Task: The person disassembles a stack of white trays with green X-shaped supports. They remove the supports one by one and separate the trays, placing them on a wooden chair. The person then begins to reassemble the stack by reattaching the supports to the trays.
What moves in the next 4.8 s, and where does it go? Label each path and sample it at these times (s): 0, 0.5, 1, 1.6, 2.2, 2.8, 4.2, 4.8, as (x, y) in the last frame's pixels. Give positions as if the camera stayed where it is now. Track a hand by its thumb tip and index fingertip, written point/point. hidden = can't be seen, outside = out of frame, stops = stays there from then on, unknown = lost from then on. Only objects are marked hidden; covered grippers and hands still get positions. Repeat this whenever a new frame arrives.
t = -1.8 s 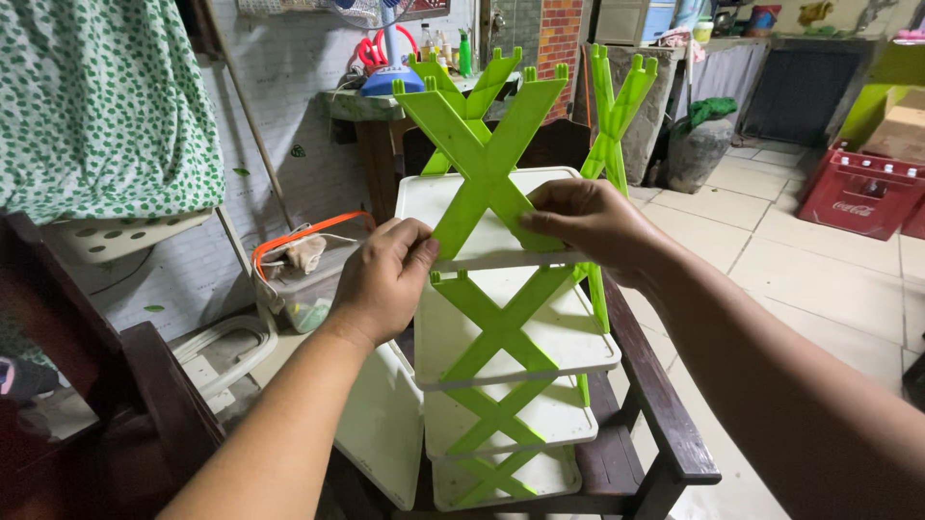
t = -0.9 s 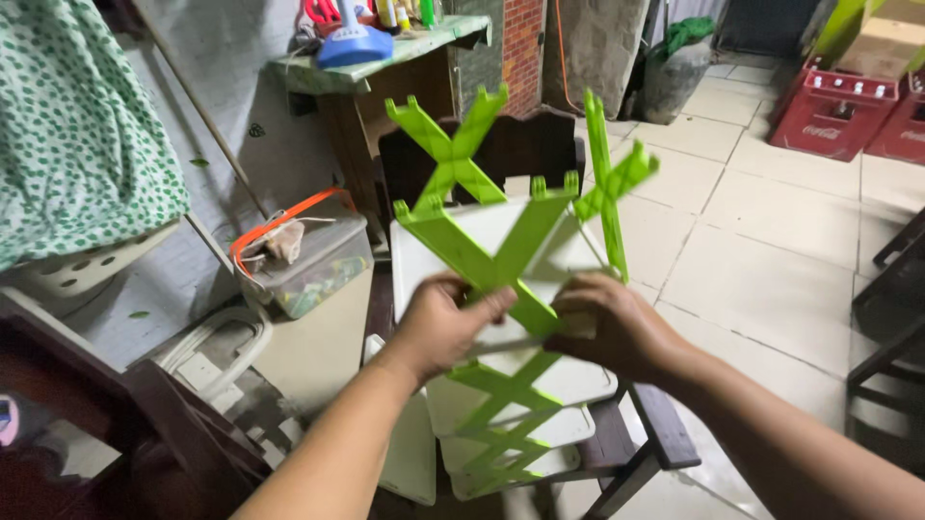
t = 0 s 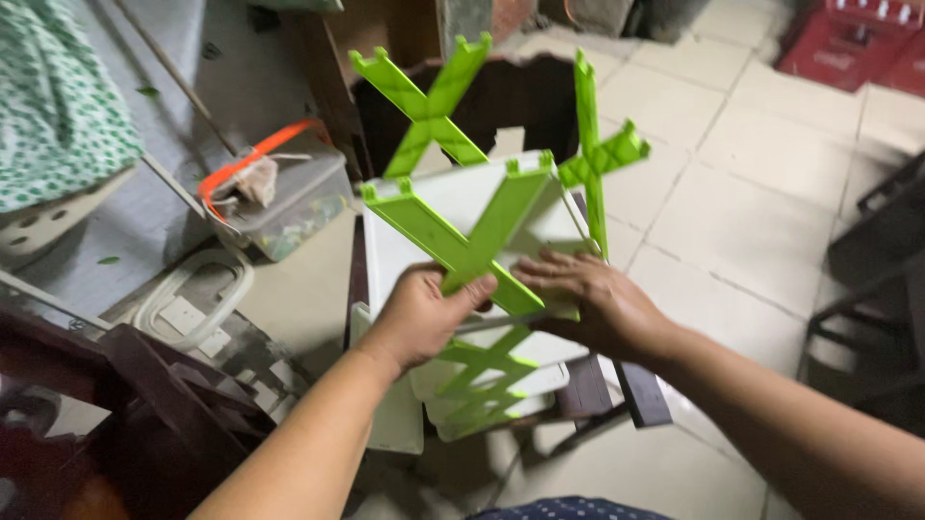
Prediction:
stacked white tray rack with green supports: (480, 306) (506, 303) (505, 297) (507, 303) (505, 306) (498, 302) (488, 320) (504, 397)
green X-shaped support: (471, 260) (509, 255) (507, 250) (505, 246) (526, 257) (534, 259) (510, 244) (520, 261)
left hand: (495, 282)/(501, 286) (532, 275)/(534, 281) (533, 269)/(534, 280) (534, 262)/(532, 277) (544, 272)/(538, 284) (546, 272)/(544, 279) (482, 308)/(469, 314) (483, 323)/(471, 318)
right hand: (541, 331)/(518, 272) (583, 293)/(566, 288) (573, 269)/(558, 272) (572, 265)/(561, 267) (574, 261)/(564, 263) (575, 259)/(562, 265) (506, 303)/(499, 315) (507, 312)/(497, 320)

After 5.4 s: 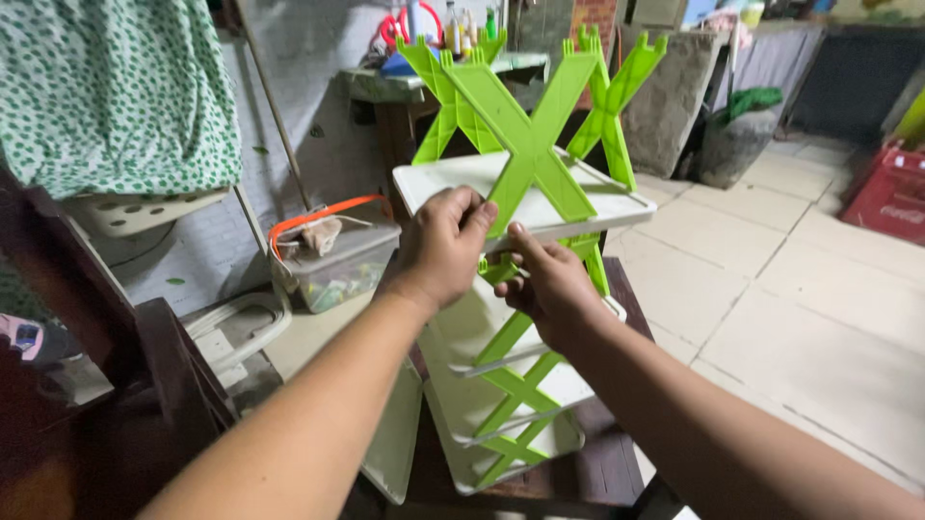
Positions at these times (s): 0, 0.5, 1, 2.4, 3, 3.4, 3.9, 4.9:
stacked white tray rack with green supports: (517, 318) (510, 315) (513, 309) (505, 309) (514, 306) (515, 307) (511, 309) (523, 298)
green X-shaped support: (530, 147) (533, 143) (524, 142) (495, 145) (422, 96) (424, 93) (485, 170) (357, 322)
left hand: (494, 203)/(477, 216) (497, 200)/(481, 213) (514, 183)/(491, 196) (525, 127)/(520, 168) (484, 62)/(487, 95) (422, 54)/(424, 71) (496, 172)/(509, 185) (354, 344)/(363, 334)
right hand: (518, 226)/(509, 251) (521, 228)/(511, 242) (515, 227)/(508, 242) (597, 214)/(579, 244) (590, 224)/(573, 234) (591, 214)/(565, 228) (584, 231)/(561, 239) (630, 212)/(623, 218)

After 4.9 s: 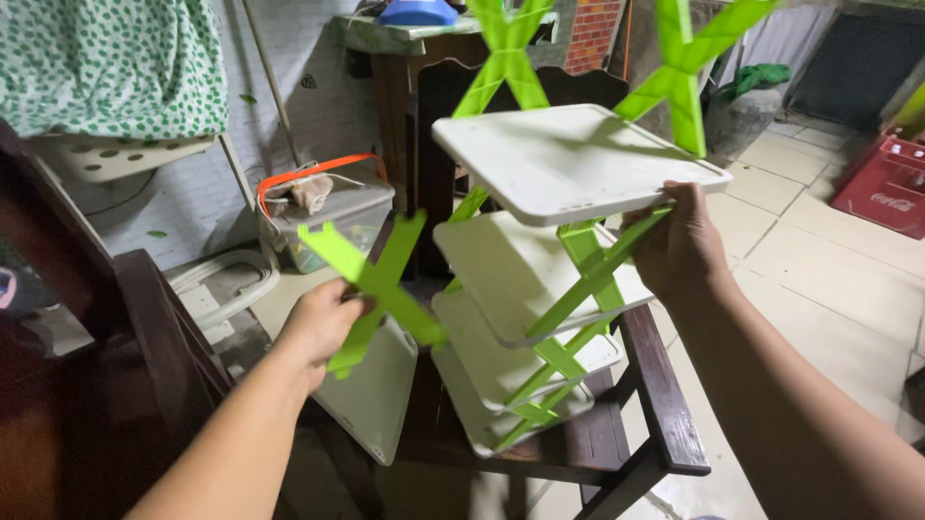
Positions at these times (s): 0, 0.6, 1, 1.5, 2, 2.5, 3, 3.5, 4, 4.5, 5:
green X-shaped support: (379, 285) (397, 378) (393, 369) (404, 370) (399, 388) stops
green X-shaped support: (507, 51) (507, 51) (507, 51) (507, 51) (507, 51) (507, 51) (507, 51) (507, 51) (507, 51) (507, 51) (504, 102)
left hand: (372, 308)/(380, 298) (384, 381)/(381, 364) (384, 398)/(394, 379) (395, 408)/(398, 389) (426, 186)/(419, 169) (482, 163)/(473, 144) (441, 159)/(458, 174) (444, 157)/(463, 170) (461, 172)/(471, 187) (536, 188)/(503, 188) (510, 160)/(498, 160)
right hand: (667, 181)/(658, 187) (649, 182)/(638, 193) (649, 185)/(637, 197) (648, 182)/(636, 197) (644, 180)/(635, 193) (676, 166)/(665, 176) (674, 142)/(632, 147) (647, 243)/(652, 234) (588, 181)/(572, 183) (642, 161)/(637, 165) (647, 173)/(625, 177)

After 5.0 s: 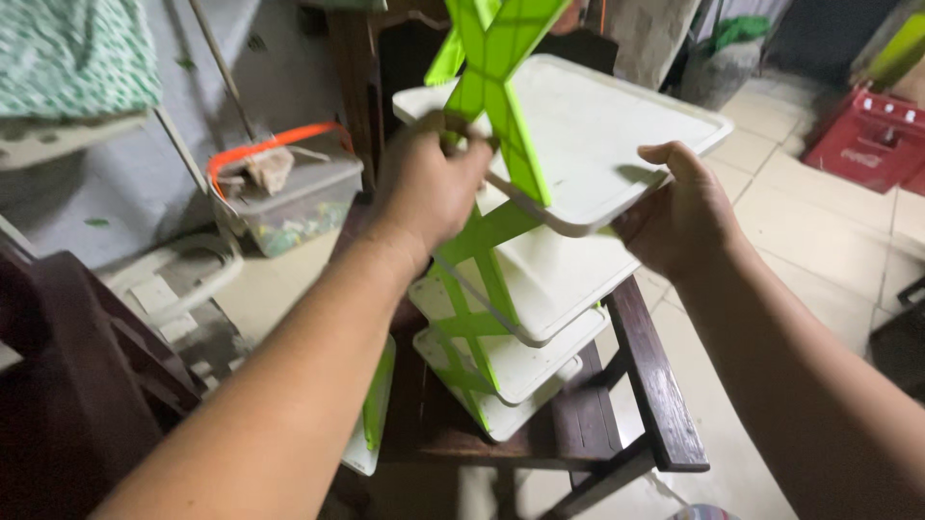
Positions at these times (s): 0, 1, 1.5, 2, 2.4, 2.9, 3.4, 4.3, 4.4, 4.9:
stacked white tray rack with green supports: (532, 246) (572, 122) (563, 148) (562, 149) (564, 153) (558, 154) (556, 151) (558, 160) (561, 144) (556, 143)
green X-shaped support: (487, 72) outside outside (502, 35) (487, 41) (476, 47) (462, 73) (480, 78) (479, 73) (454, 111)
left hand: (491, 139)/(475, 138) (567, 149)/(527, 164) (548, 138)/(514, 170) (552, 172)/(508, 211) (537, 167)/(503, 201) (527, 162)/(496, 199) (512, 170)/(482, 199) (524, 139)/(482, 181) (526, 148)/(471, 179) (495, 139)/(480, 171)
right hand: (649, 149)/(623, 153) (583, 228)/(567, 243) (569, 226)/(559, 243) (564, 220)/(556, 246) (550, 218)/(544, 246) (539, 217)/(531, 245) (526, 209)/(518, 249) (534, 212)/(527, 249) (535, 207)/(526, 246) (527, 203)/(519, 244)

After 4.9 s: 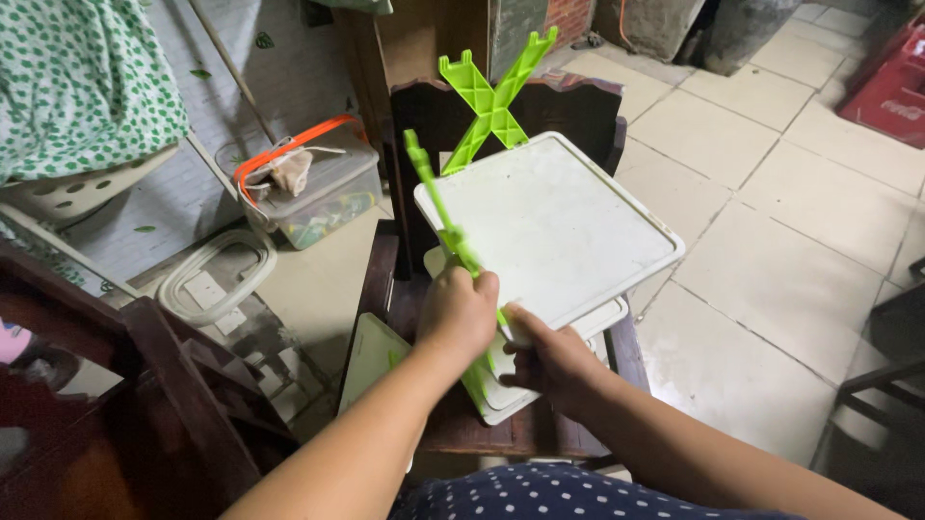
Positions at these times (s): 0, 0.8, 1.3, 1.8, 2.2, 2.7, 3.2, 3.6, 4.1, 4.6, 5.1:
stacked white tray rack with green supports: (542, 257) (542, 259) (536, 250) (556, 238) (572, 234) (577, 237) (599, 238) (610, 233) (595, 187) (610, 167) (631, 173)
green X-shaped support: (457, 243) (474, 241) (607, 200) (607, 200) (607, 200) (642, 217) (654, 237) (640, 220) (658, 202) (649, 210) (658, 186)
left hand: (490, 269)/(480, 284) (498, 271)/(483, 283) (455, 255)/(413, 216) (482, 239)/(460, 203) (540, 255)/(530, 229) (581, 245)/(571, 222) (618, 263)/(604, 265) (624, 240)/(610, 247) (641, 224)/(631, 237) (646, 222)/(631, 229) (664, 198)/(653, 204)
right hand: (518, 311)/(513, 340) (516, 313)/(514, 349) (553, 292)/(555, 315) (641, 237)/(648, 257) (617, 278)/(606, 279) (603, 262)/(596, 270) (612, 273)/(597, 281) (603, 265)/(594, 281) (624, 251)/(616, 269) (613, 252)/(591, 265) (615, 248)/(601, 268)

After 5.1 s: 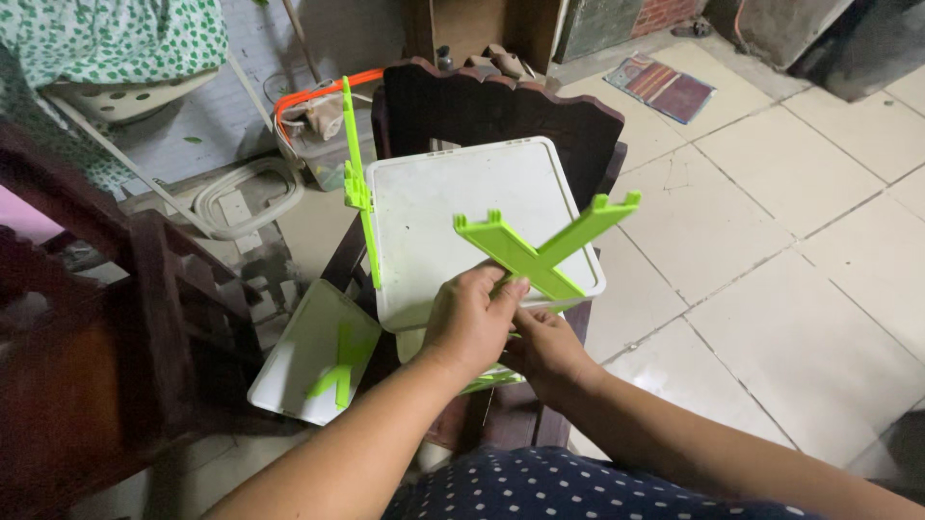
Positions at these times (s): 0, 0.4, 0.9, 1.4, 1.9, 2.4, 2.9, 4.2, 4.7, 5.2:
stacked white tray rack with green supports: (477, 253) (467, 244) (456, 257) (467, 254) (465, 251) (468, 250) (471, 252) (568, 252) (523, 237) (529, 222)
green X-shaped support: (536, 264) (545, 289) (525, 285) (520, 258) (533, 267) (537, 283) (524, 254) (538, 264) (516, 274) (543, 229)
left hand: (523, 282)/(523, 282) (528, 297)/(527, 288) (476, 314)/(473, 303) (489, 291)/(484, 287) (501, 296)/(495, 281) (557, 298)/(550, 281) (554, 256)/(546, 257) (624, 287)/(627, 265) (552, 318)/(559, 300) (580, 285)/(587, 269)
right hand: (514, 301)/(497, 315) (514, 307)/(500, 310) (507, 309)/(491, 316) (507, 305)/(500, 316) (511, 307)/(504, 315) (607, 258)/(578, 271) (565, 240)/(560, 258) (636, 216)/(634, 227) (583, 244)/(572, 266) (577, 245)/(575, 266)

